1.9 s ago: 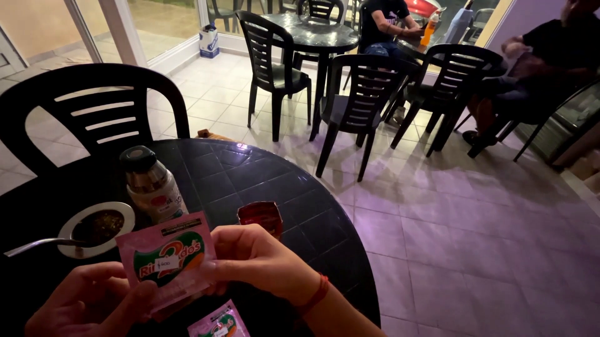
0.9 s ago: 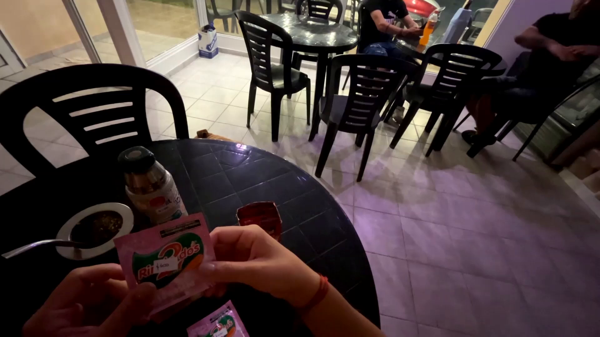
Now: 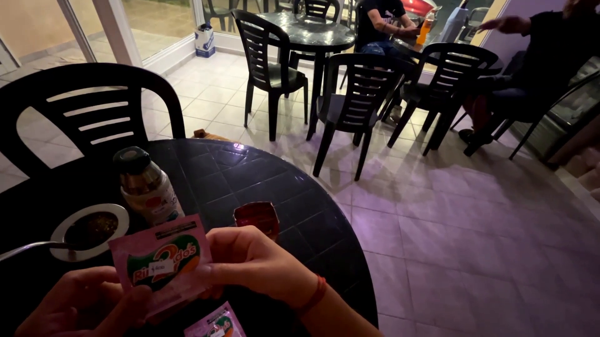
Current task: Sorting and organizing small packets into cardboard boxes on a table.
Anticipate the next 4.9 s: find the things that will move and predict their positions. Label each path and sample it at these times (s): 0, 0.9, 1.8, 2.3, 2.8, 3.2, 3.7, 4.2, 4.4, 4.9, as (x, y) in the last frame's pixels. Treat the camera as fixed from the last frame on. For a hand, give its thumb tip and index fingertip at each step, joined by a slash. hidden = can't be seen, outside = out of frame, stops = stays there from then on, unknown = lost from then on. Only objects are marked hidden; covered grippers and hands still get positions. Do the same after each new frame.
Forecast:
pink drink-mix packet: (161, 265) (161, 265) (163, 264) (176, 255) (182, 250) stops
left hand: (147, 303)/(138, 268) (142, 308)/(136, 268) (145, 303)/(141, 270) (159, 282)/(151, 274) (151, 281)/(153, 270) (151, 284)/(153, 269) (146, 274)/(157, 275) (145, 275)/(153, 277) (147, 277)/(150, 283) (148, 280)/(150, 277)
right hand: (205, 271)/(192, 263) (203, 270)/(186, 260) (206, 270)/(191, 261) (200, 257)/(200, 259) (216, 240)/(211, 243) stops

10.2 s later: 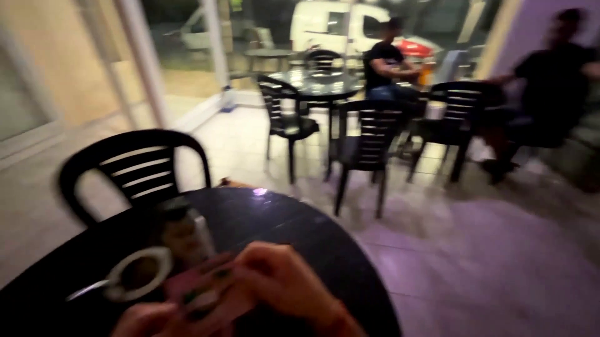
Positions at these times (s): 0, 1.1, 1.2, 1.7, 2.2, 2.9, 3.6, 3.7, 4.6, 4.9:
pink drink-mix packet: (212, 294) (211, 295) (211, 296) (209, 297) (207, 297) (211, 299) (211, 295) (208, 294) (197, 287) (203, 287)
left hand: (193, 326)/outside (180, 314)/(186, 322) (180, 315)/(185, 321) (180, 315)/(183, 317) (180, 313)/(183, 318) (181, 314)/(186, 319) (181, 309)/(177, 316) (184, 306)/(177, 313) (182, 314)/(187, 297) (175, 313)/(186, 295)
right hand: (233, 271)/(232, 277) (237, 273)/(234, 281) (237, 274)/(234, 282) (236, 276)/(233, 284) (234, 276)/(232, 286) (238, 279)/(237, 287) (238, 276)/(236, 286) (235, 279)/(235, 288) (230, 283)/(231, 279) (233, 284)/(231, 283)

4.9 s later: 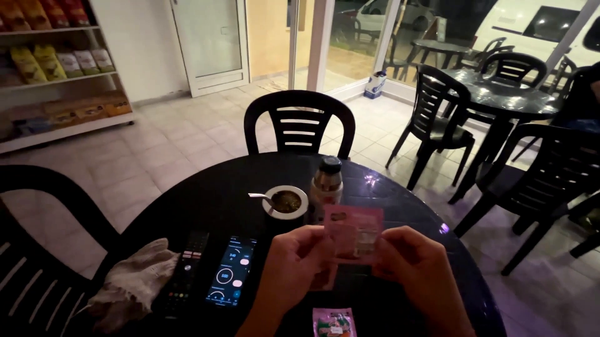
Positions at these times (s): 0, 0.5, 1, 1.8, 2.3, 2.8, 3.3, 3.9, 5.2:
left hand: (334, 242)/(340, 233) (331, 238)/(332, 241) (333, 242)/(337, 242) (332, 244)/(335, 241) (330, 237)/(333, 241) (341, 241)/(338, 237) (342, 249)/(335, 235) (346, 254)/(344, 243) (342, 242)/(344, 253)

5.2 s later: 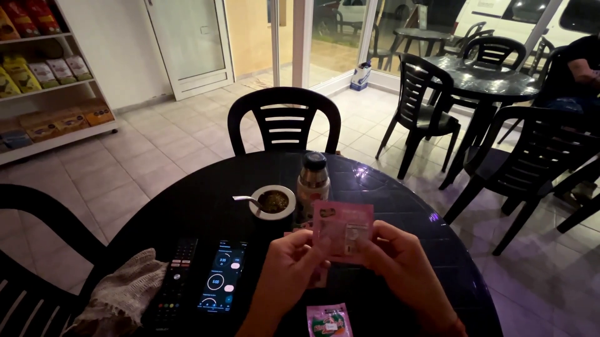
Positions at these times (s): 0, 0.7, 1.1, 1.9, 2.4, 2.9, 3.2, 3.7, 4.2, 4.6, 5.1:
left hand: (330, 240)/(332, 251) (324, 241)/(329, 238) (322, 252)/(328, 235) (322, 248)/(325, 233) (325, 248)/(326, 235) stops
right hand: (359, 244)/(353, 246) (358, 248)/(354, 254) (363, 245)/(355, 252) (362, 244)/(355, 248) (363, 243)/(357, 248) (366, 243)/(360, 250) (366, 244)/(358, 248) (372, 239)/(362, 249) stops

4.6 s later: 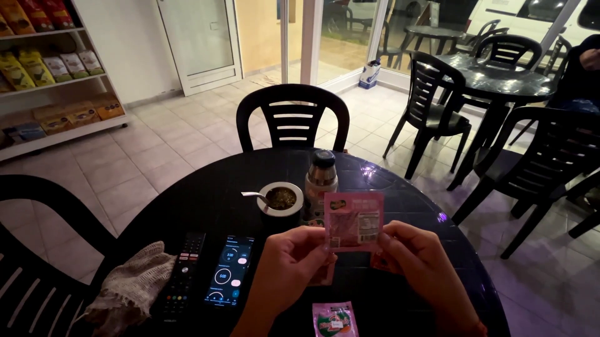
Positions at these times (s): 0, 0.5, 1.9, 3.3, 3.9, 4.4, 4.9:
pink drink-mix packet: (353, 222) (354, 221) (354, 222) (350, 248) (335, 326) (337, 330) outside
left hand: (329, 247)/(338, 234) (330, 247)/(339, 234) (330, 247)/(337, 236) (338, 242)/(343, 242) outside/(325, 302) outside/(332, 301) outside/(338, 303)
right hand: (382, 238)/(369, 244) (382, 238)/(369, 244) (379, 238)/(368, 246) (358, 248)/(361, 243) (343, 310)/(340, 304) (340, 324)/(336, 304) outside/(335, 315)

